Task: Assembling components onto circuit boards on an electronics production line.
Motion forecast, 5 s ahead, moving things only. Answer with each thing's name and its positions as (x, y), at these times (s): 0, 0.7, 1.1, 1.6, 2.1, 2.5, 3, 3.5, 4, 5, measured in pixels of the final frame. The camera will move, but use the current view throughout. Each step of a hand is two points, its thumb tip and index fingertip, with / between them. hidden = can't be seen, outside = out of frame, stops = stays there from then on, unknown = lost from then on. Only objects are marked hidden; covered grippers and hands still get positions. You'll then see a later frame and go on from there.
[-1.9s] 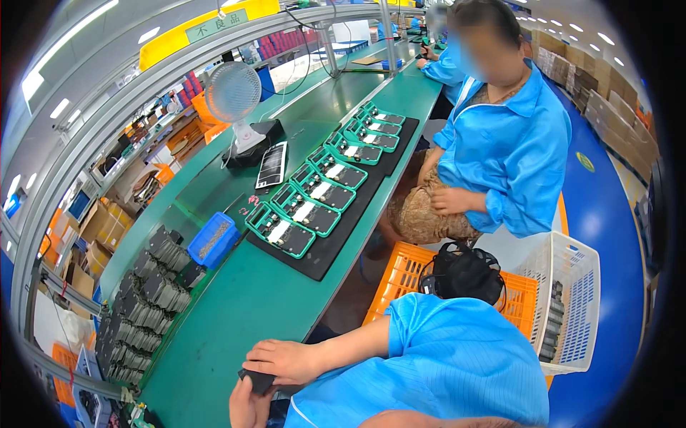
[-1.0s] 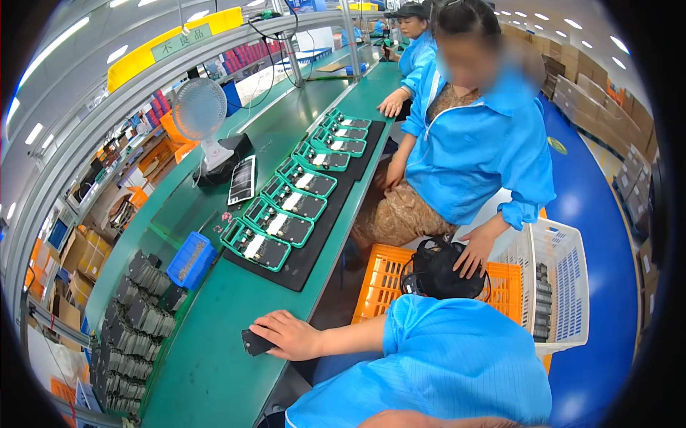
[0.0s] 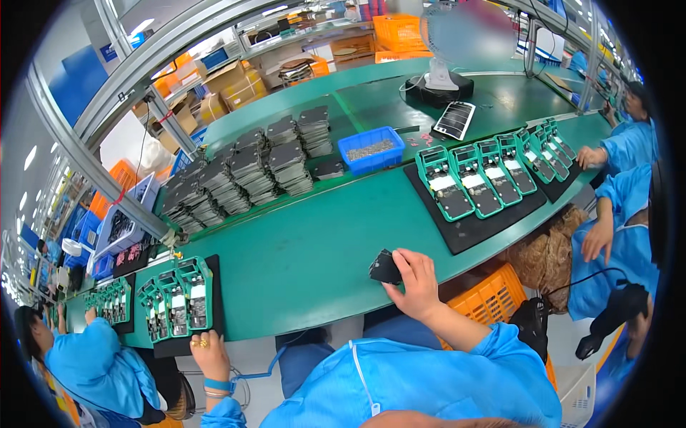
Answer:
handful of black cover plates: (385, 269) (340, 187) (321, 199) (316, 275) (330, 294) (323, 293) (328, 291) (324, 302) (328, 306) (345, 318)
small blue bin of screws: (371, 150) (371, 150) (371, 150) (371, 150) (371, 150) (368, 152) (482, 95) (499, 119) stops
black tray with four green housings: (182, 304) (280, 278) (282, 281) (282, 274) stops
left hand: (221, 340)/(215, 340) (363, 315)/(357, 312) (370, 322)/(359, 315) (373, 335)/(361, 318) (318, 311)/(323, 289) (321, 308)/(323, 290) (324, 298)/(322, 282) (323, 301)/(321, 292) (324, 310)/(323, 294) (342, 322)/(349, 310)
right hand: (388, 285)/(395, 254) (348, 203)/(344, 172) (330, 214)/(320, 185) (334, 289)/(310, 262) (346, 223)/(341, 188) (369, 171)/(373, 152) (486, 114)/(492, 98) (503, 136)/(508, 121) (440, 119)/(439, 117) (336, 183)/(334, 160)

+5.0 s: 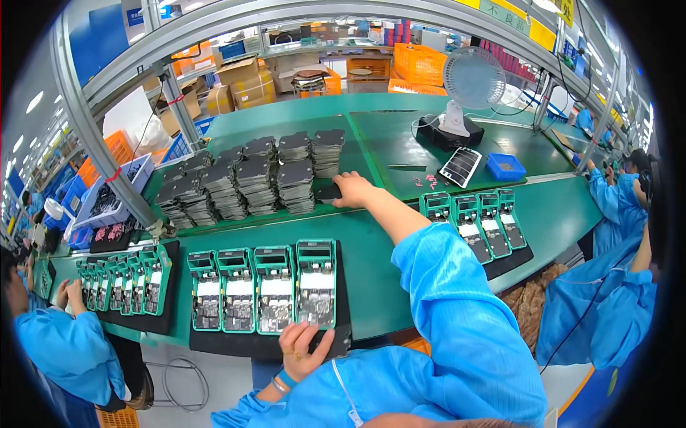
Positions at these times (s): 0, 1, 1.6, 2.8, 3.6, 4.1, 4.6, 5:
handful of black cover plates: (328, 342) (310, 313) (340, 302) (320, 362) (297, 356) (289, 360) stops
small stack of black plates: (328, 194) (340, 193) (364, 299) hidden hidden hidden hidden hidden
black cover plate: hidden hidden hidden hidden (306, 351) (321, 302) stops
left hand: (324, 345)/(334, 335) (304, 328)/(314, 317) (340, 322)/(341, 306) (305, 354)/(331, 342) (288, 356)/(294, 330) (282, 363)/(282, 338) (275, 366)/(274, 340) (277, 365)/(277, 340)
right hand: (334, 206)/(336, 182) (343, 209)/(351, 183) (359, 318)/(354, 286) (334, 383)/(319, 345) (335, 367)/(313, 355) (344, 313)/(326, 300) stops

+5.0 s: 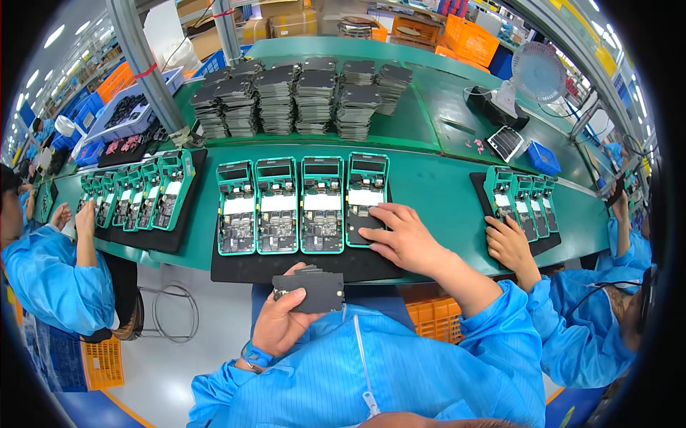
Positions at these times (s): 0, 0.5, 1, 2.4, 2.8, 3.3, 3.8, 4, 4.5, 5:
handful of black cover plates: (309, 291) (311, 294) (306, 295) (273, 292) (251, 296) (247, 296) (235, 300) (231, 302) (215, 304) (217, 286)
black cover plate: hidden hidden hidden hidden hidden hidden (241, 278) (227, 247) (224, 248) (475, 230)
left hand: (303, 293)/(303, 266) (305, 295)/(305, 268) (299, 297)/(298, 269) (271, 292)/(272, 269) (245, 296)/(247, 273) (232, 295)/(243, 274) (233, 304)/(234, 279) (228, 305)/(233, 283) (214, 308)/(219, 290) (212, 291)/(219, 273)
right hand: (376, 248)/(364, 233) (373, 253)/(361, 232) (358, 272)/(344, 245) (307, 308)/(289, 281) (299, 263)/(281, 248) (296, 263)/(282, 243) (278, 292)/(254, 270) (262, 257)/(245, 239) (259, 271)/(243, 246) (413, 229)/(419, 213)

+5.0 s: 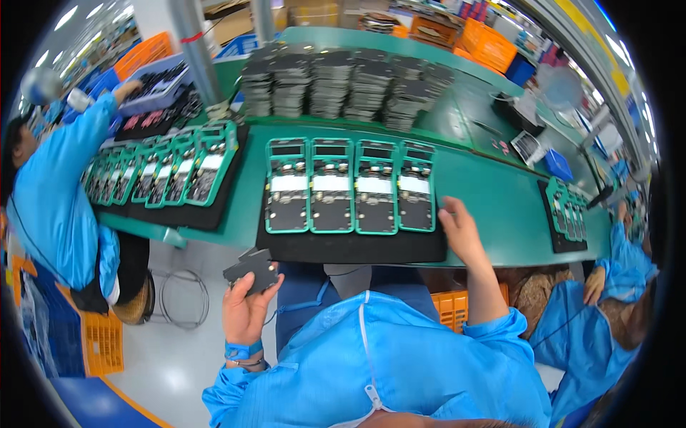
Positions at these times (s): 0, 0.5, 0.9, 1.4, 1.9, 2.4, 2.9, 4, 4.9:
handful of black cover plates: (252, 272) (235, 265) (297, 264) (325, 275) (293, 314) (263, 321) (248, 334) (330, 267) (382, 258)
black tray with four green housings: (352, 195) (360, 191) (459, 203) (510, 199) stops
black tray with four green housings: (193, 173) (193, 173) (193, 173) (193, 173) (193, 173) (193, 173) (169, 190) (373, 199) (373, 199)
left hand: (248, 277)/(252, 259) (223, 264)/(233, 254) (289, 258)/(300, 250) (322, 277)/(330, 266) (294, 316)/(301, 299) (261, 324)/(270, 307) (244, 339)/(251, 320) (321, 272)/(337, 254) (371, 247)/(390, 249)
right hand: (440, 214)/(445, 199) (421, 195)/(424, 178) (514, 210)/(518, 199) (522, 179)/(517, 167) (591, 283)/(587, 289) (552, 278)/(528, 311) (213, 199)/(212, 203) (464, 227)/(472, 212) (441, 237)/(430, 221)

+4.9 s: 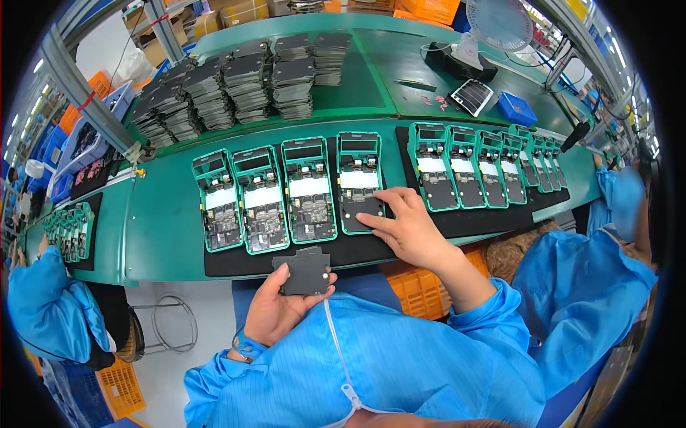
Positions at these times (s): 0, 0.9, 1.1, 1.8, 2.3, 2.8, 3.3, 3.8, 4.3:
handful of black cover plates: (303, 272) (280, 272) (276, 277) (270, 284) (250, 292) (243, 295) (223, 303) (222, 301) (211, 305)
black cover plate: hidden hidden hidden (287, 271) (275, 233) stops
black cover plate: hidden hidden hidden hidden hidden (256, 284) (230, 232) stops
left hand: (285, 264)/(316, 258) (274, 279)/(280, 257) (268, 284)/(275, 264) (266, 289)/(272, 269) (235, 295)/(259, 276) (244, 302)/(250, 278) (207, 305)/(230, 285) (218, 309)/(229, 287) (208, 311)/(217, 290)
right hand: (380, 233)/(362, 219) (337, 247)/(321, 224) (334, 242)/(315, 226) (306, 306)/(278, 283) (288, 255)/(267, 239) (277, 310)/(249, 286) (243, 251)/(226, 237) (245, 250)/(228, 239) (246, 278)/(231, 240)

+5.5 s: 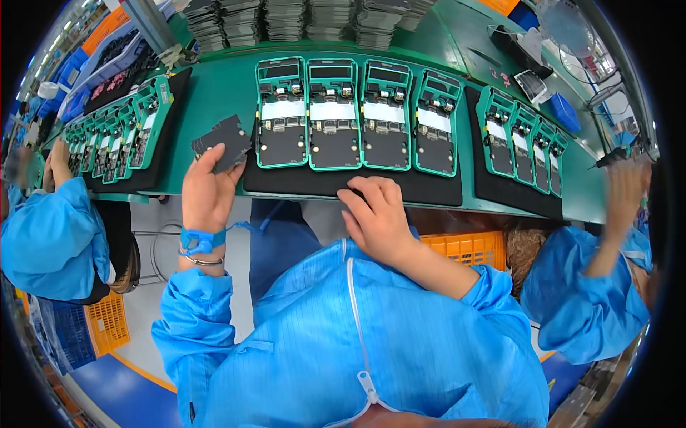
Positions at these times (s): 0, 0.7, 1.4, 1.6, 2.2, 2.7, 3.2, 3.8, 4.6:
handful of black cover plates: (222, 144) (224, 143) (401, 118) (421, 109) (402, 110) (267, 232) (199, 271) (238, 252) (383, 210)
black tray with four green housings: (355, 126) (370, 127) (513, 146) (523, 150) (527, 146) (536, 149) stops
black tray with four green housings: (137, 137) (137, 137) (137, 137) (137, 137) (137, 137) (137, 137) (128, 138) (235, 119) (360, 113)
left hand: (217, 146)/(221, 135) (219, 143)/(225, 134) (402, 116)/(398, 114) (423, 107)/(420, 106) (403, 103)/(404, 106) (257, 232)/(279, 216) (185, 281)/(205, 255) (228, 265)/(246, 237) (384, 208)/(394, 200)
right hand: (351, 216)/(344, 194) (344, 205)/(344, 193) (482, 195)/(490, 189) (490, 189)/(499, 183) (494, 174)/(502, 170) (346, 196)/(347, 168) (159, 142)/(167, 151) (339, 123)/(344, 131) (407, 243)/(419, 215)

